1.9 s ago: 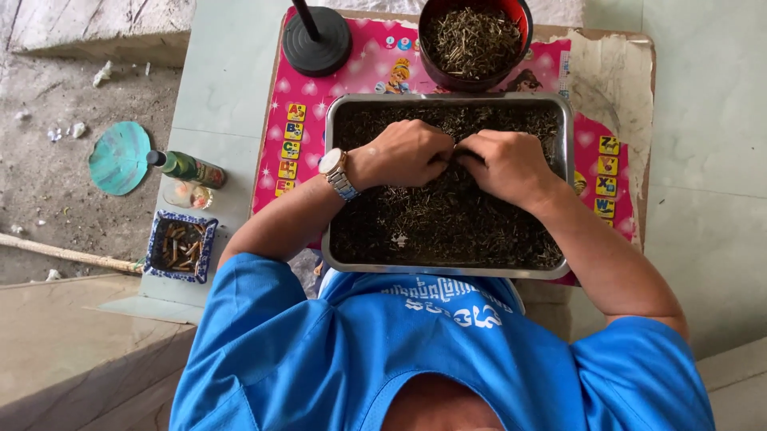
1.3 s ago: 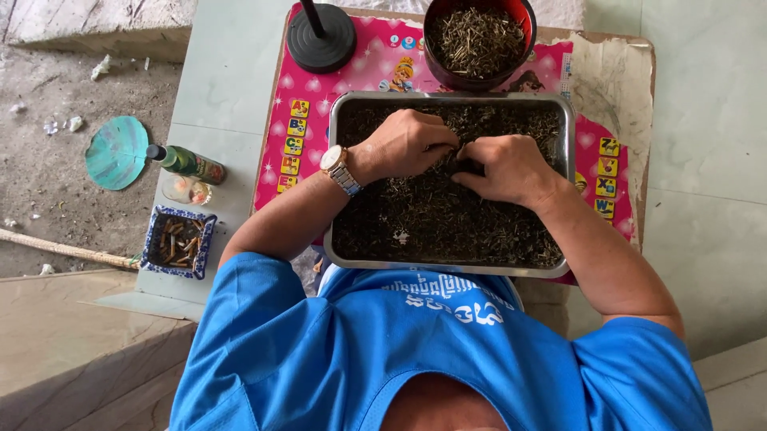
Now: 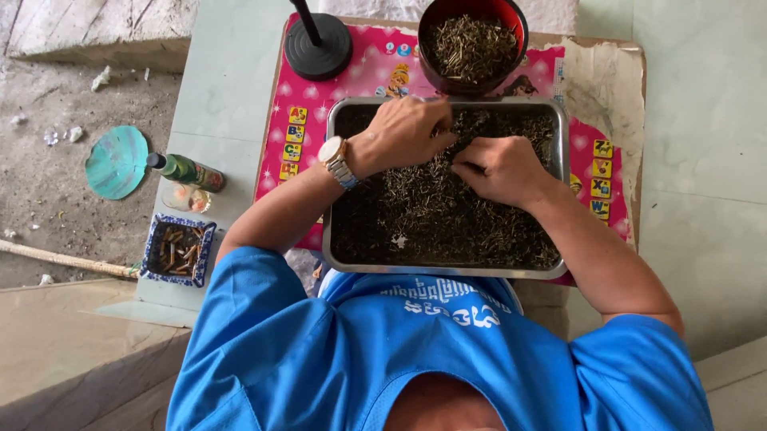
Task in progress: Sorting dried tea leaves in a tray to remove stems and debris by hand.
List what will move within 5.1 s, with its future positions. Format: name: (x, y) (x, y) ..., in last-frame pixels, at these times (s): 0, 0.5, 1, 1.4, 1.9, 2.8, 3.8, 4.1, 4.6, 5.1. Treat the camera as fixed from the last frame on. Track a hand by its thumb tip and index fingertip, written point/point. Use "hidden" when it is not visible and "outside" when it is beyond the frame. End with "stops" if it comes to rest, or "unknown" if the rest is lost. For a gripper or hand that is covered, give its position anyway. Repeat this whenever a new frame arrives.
left hand: (452, 134)/(439, 130) (427, 150)/(424, 149) (432, 159)/(429, 152) (437, 165)/(430, 154) (430, 164)/(428, 154) (435, 115)/(436, 119) (424, 146)/(430, 140) (433, 135)/(432, 132) (440, 149)/(434, 141) (455, 66)/(445, 78)
right hand: (454, 167)/(455, 162) (472, 85)/(474, 50) (461, 185)/(463, 162) (449, 176)/(454, 162) (454, 175)/(462, 171) (457, 168)/(456, 168) (472, 144)/(468, 139) (464, 145)/(464, 140) (458, 163)/(460, 159) (454, 174)/(454, 176)

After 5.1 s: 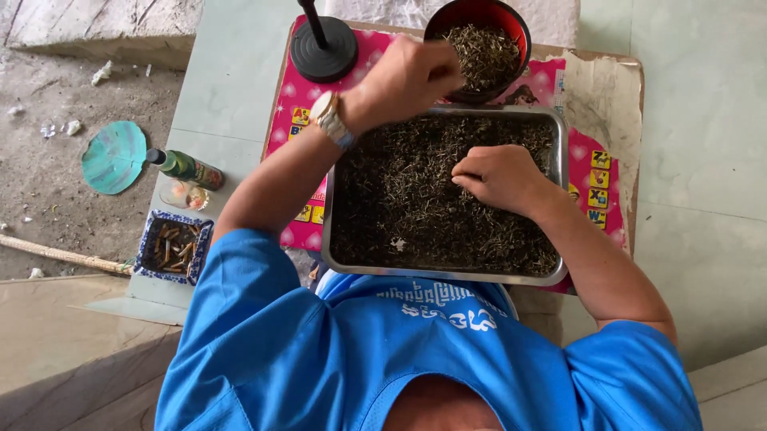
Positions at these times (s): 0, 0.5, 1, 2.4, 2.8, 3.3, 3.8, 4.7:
left hand: (461, 72)/(450, 83) (423, 128)/(425, 125) (434, 154)/(430, 148) (424, 156)/(431, 157) (432, 171)/(431, 164) (435, 167)/(429, 160) (429, 163)/(423, 156) (428, 164)/(421, 158)
right hand: (456, 179)/(455, 180) (478, 124)/(474, 141) (488, 172)/(496, 157) (489, 71)/(490, 44) (460, 175)/(462, 160) (457, 162)/(461, 162) (457, 158)/(450, 158) (495, 25)/(493, 30)

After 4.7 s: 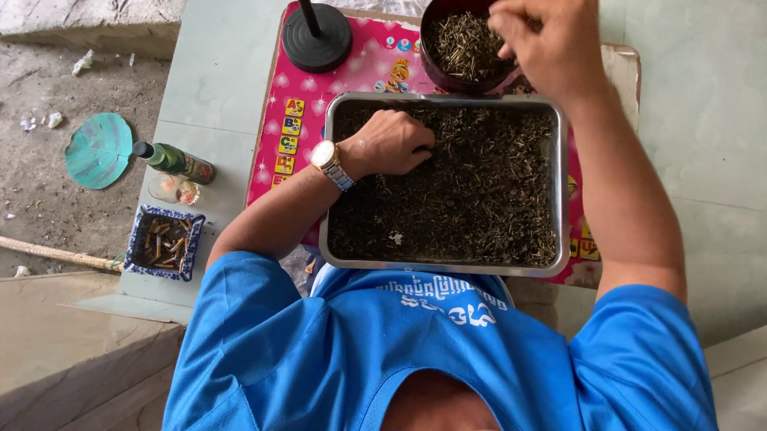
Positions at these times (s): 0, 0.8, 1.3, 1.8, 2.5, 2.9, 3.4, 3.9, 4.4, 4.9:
left hand: (426, 154)/(418, 148) (442, 170)/(443, 150) (408, 217)/(436, 151) (439, 173)/(453, 142) (441, 156)/(434, 153) (440, 134)/(431, 133) (465, 40)/(463, 35) (431, 138)/(441, 114) (415, 164)/(415, 159) (419, 167)/(418, 155)
right hand: (496, 9)/(494, 15) (476, 183)/(468, 169) (465, 240)/(456, 160) (469, 169)/(468, 136) (461, 148)/(465, 147) (465, 149)/(467, 151) (467, 148)/(466, 147) (494, 38)/(494, 25) (480, 80)/(473, 68) (505, 28)/(485, 22)

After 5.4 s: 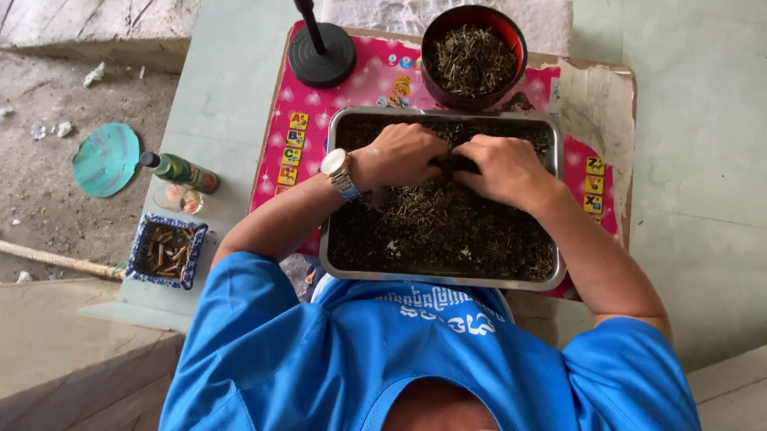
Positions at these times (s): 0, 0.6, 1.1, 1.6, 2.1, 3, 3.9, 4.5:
left hand: (438, 172)/(435, 161) (429, 162)/(422, 156) (428, 145)/(427, 140) (451, 42)/(454, 53) (418, 177)/(417, 173) unknown
right hand: (458, 176)/(458, 152) (458, 159)/(460, 157) (459, 152)/(455, 154) (489, 69)/(490, 45) (463, 177)/(464, 171) (469, 179)/(469, 179) (500, 152)/(498, 146) (483, 164)/(485, 153)

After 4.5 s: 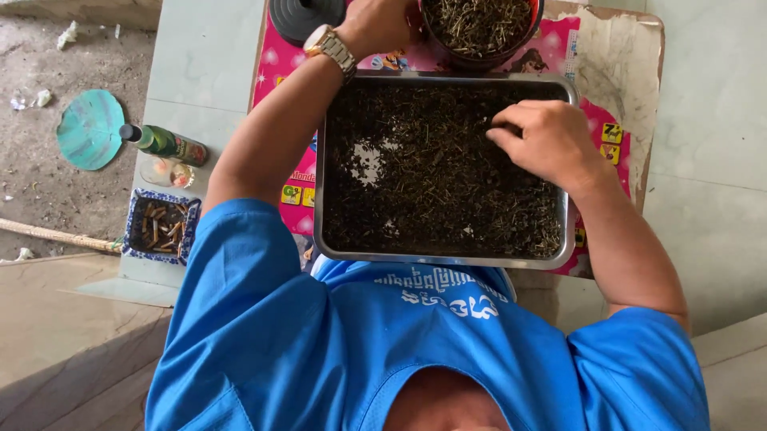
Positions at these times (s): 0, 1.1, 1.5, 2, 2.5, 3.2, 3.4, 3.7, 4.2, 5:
left hand: (408, 29)/(412, 23) (422, 137)/(428, 137) (408, 127)/(408, 133) (437, 101)/(439, 111) (421, 136)/(417, 134) (457, 132)/(460, 128) (454, 144)/(450, 144) (452, 125)/(445, 129) unknown
right hand: (487, 136)/(490, 123) (471, 146)/(474, 136) (482, 123)/(480, 114) (478, 129)/(476, 123) (477, 127)/(479, 128) (475, 125)/(479, 125) stops

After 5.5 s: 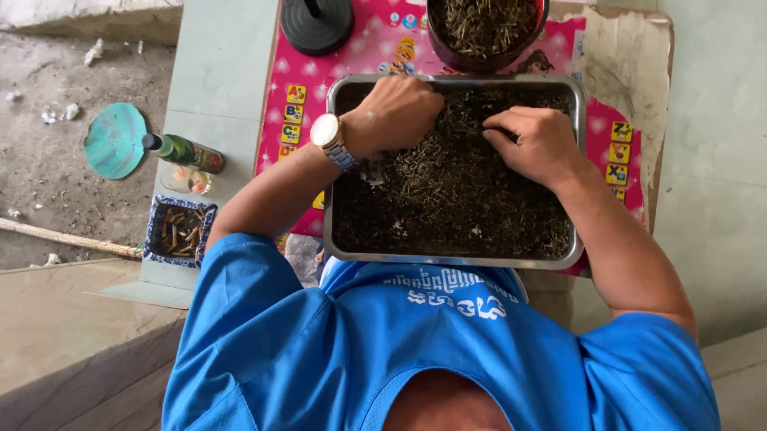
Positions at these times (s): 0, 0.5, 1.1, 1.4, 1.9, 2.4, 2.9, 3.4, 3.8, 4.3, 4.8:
right hand: (483, 129)/(483, 121) (485, 131)/(483, 123) (475, 138)/(480, 124) (478, 140)/(478, 132) (485, 135)/(485, 132) (471, 147)/(476, 131) (471, 146)/(478, 129) (472, 150)/(478, 130) (474, 150)/(477, 125) (484, 137)/(496, 136) (475, 139)/(480, 129)

